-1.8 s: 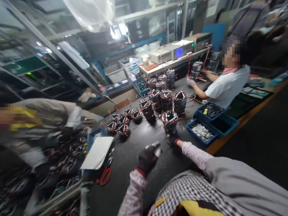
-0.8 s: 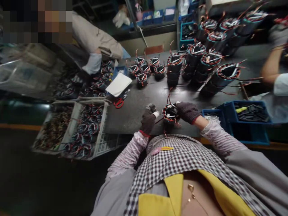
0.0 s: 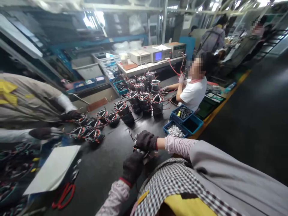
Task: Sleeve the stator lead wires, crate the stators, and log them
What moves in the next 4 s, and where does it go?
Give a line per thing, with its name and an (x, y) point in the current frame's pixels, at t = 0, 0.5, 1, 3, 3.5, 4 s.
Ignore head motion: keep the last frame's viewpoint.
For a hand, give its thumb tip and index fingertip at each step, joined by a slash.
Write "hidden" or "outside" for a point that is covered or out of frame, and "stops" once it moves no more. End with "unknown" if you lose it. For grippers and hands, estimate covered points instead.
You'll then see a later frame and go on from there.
wound stator with lead wires: (143, 150) (143, 153) (137, 157) hidden hidden (144, 151)
left hand: (146, 160)/(149, 153) (143, 158)/(146, 154) (138, 156)/(137, 151) unknown

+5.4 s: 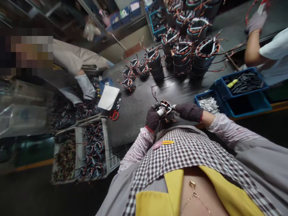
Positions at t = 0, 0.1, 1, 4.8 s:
left hand: (167, 109)/(162, 105) (170, 109)/(165, 105) (165, 107)/(160, 106) (173, 115)/(172, 110)

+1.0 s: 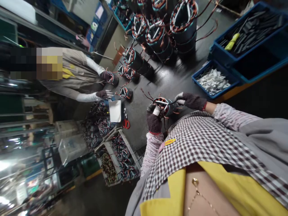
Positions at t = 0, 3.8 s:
wound stator with lead wires: (162, 107) (166, 102)
left hand: (160, 104)/(155, 104) (173, 107)/(171, 102)
right hand: (176, 101)/(174, 102) (176, 102)/(180, 101)

